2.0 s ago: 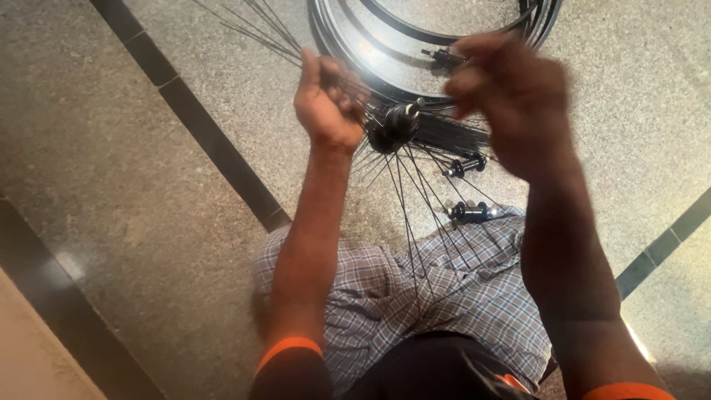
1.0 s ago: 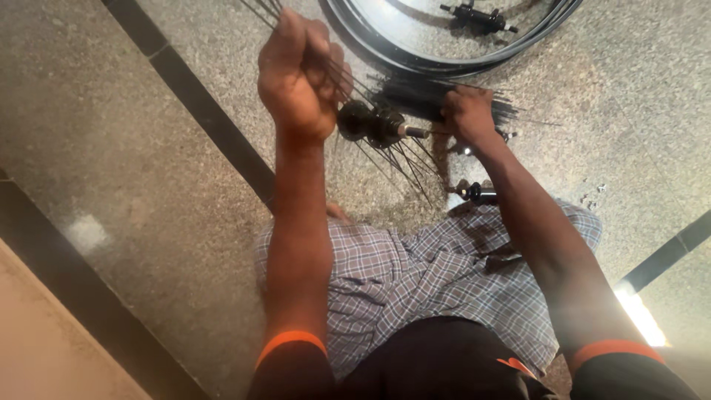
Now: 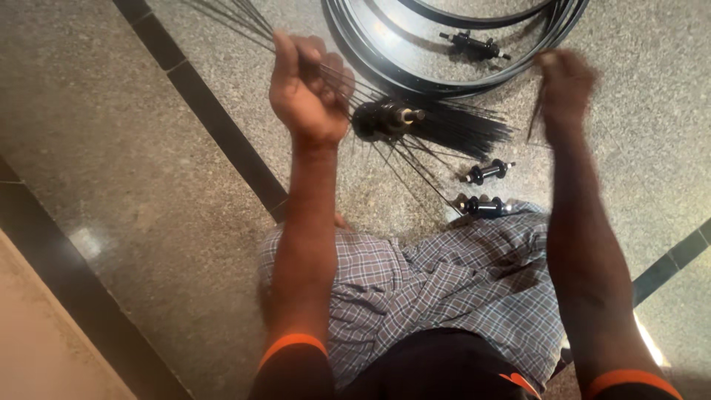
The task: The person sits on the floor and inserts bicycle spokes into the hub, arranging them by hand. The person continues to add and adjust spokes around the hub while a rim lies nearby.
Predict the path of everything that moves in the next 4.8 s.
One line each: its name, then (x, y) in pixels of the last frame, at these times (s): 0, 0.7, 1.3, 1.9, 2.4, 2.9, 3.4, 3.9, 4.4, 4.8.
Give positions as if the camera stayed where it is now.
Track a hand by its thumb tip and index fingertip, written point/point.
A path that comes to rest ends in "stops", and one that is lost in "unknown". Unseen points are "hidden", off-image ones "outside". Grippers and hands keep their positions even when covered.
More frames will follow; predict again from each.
black bicycle hub with threaded spokes: (380, 120) (404, 108) (403, 103) (404, 113) stops
small bunch of black spokes: (539, 102) (589, 123) (576, 178) (525, 148) (591, 170) (591, 170) (592, 169) (499, 128) (590, 163) (577, 136)
left hand: (275, 40)/(310, 69) (288, 51)/(325, 70) (289, 54)/(325, 71) (292, 57)/(327, 78) (289, 61)/(325, 85) (291, 61)/(328, 81) (281, 60)/(320, 83) (288, 65)/(325, 83) stops
right hand: (543, 65)/(538, 63) (570, 128)/(548, 117) (523, 171)/(517, 153) (496, 145)/(487, 150) (635, 177)/(603, 148) (632, 175)/(597, 146) (641, 178)/(605, 149) (462, 146)/(466, 151) (647, 176)/(602, 171) (656, 157)/(618, 140)

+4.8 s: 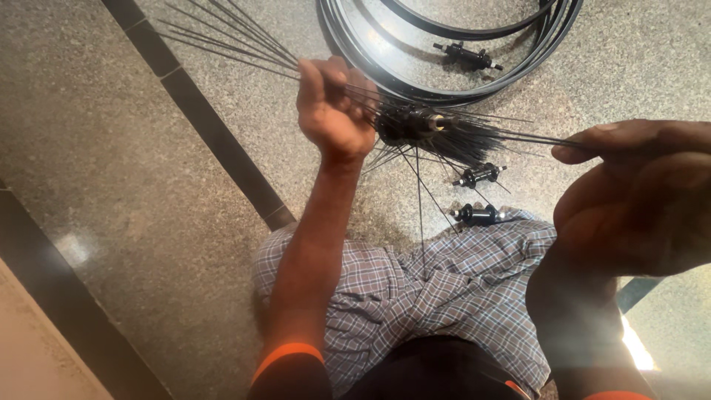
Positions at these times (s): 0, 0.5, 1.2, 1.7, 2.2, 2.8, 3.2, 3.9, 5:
black bicycle hub with threaded spokes: (407, 123) (407, 123) (402, 122) (407, 121) (403, 119) (406, 117) (410, 127) (457, 218) (551, 272)
small bunch of black spokes: (583, 146) (577, 142) (553, 105) (558, 103) (550, 114) (547, 117) hidden hidden hidden
left hand: (299, 67)/(336, 87) (308, 74)/(343, 91) (301, 66)/(337, 89) (305, 64)/(340, 86) (300, 66)/(336, 85) (304, 65)/(340, 85) (319, 64)/(352, 86) (464, 154)/(456, 183) (654, 198)/(614, 199)
right hand: (660, 167)/(622, 151) (670, 160)/(637, 129) (581, 106)/(559, 90) (584, 108)/(565, 89) (583, 120)/(563, 100) (564, 123)/(550, 106) (579, 162)/(600, 98) (449, 151)/(437, 157) (669, 133)/(621, 116)

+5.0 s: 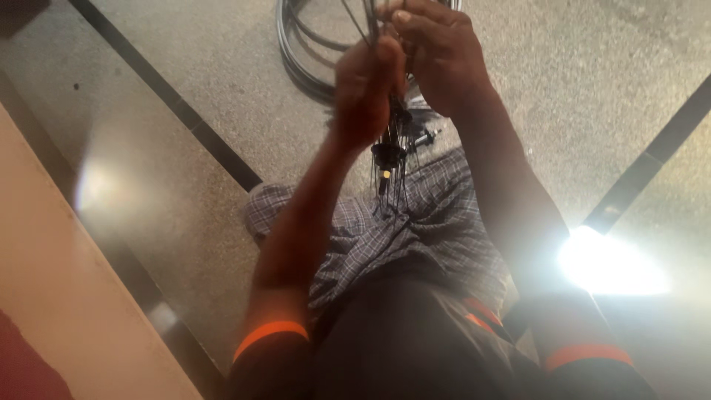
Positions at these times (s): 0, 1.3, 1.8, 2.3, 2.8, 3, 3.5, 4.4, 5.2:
black bicycle hub with threaded spokes: (392, 138) (390, 133) (405, 111) (412, 110) (401, 126) (396, 112) (417, 98) (387, 116) (376, 101)
left hand: (380, 47)/(397, 69) (419, 22)/(409, 0) (388, 111)/(384, 71) (378, 67)/(370, 86) (392, 39)/(389, 41) (392, 113)/(386, 113) (407, 137)/(403, 131) (412, 62)/(400, 25) (384, 37)/(387, 16)
right hand: (404, 16)/(383, 20) (389, 67)/(387, 60) (454, 52)/(440, 30) (434, 53)/(433, 23) (410, 67)/(403, 44) (432, 60)/(424, 17) (464, 49)/outside (388, 13)/outside (390, 127)/(391, 122)

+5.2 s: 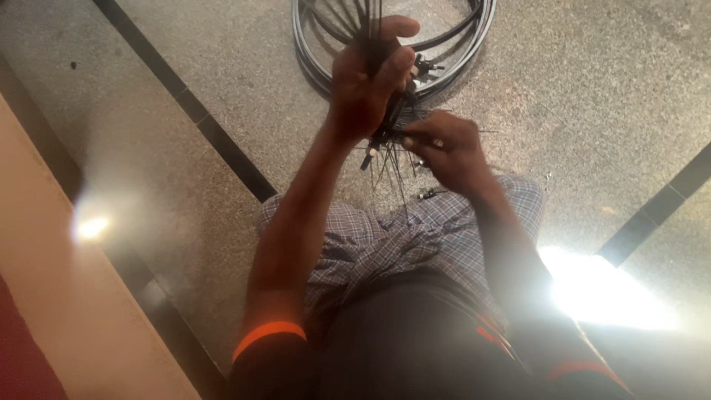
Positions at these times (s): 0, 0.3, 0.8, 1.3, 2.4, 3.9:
black bicycle hub with threaded spokes: (391, 117) (388, 121) (392, 126) (389, 134) (384, 136) (372, 123)
left hand: (404, 53)/(409, 31) (411, 52)/(414, 31) (395, 47)/(406, 26) (372, 61)/(392, 49) (358, 77)/(381, 79) (352, 25)/(349, 35)
right hand: (404, 143)/(405, 138) (433, 103)/(428, 117) (417, 88)/(436, 73) (414, 138)/(416, 132) (416, 155)/(415, 151) (417, 102)/(399, 72)

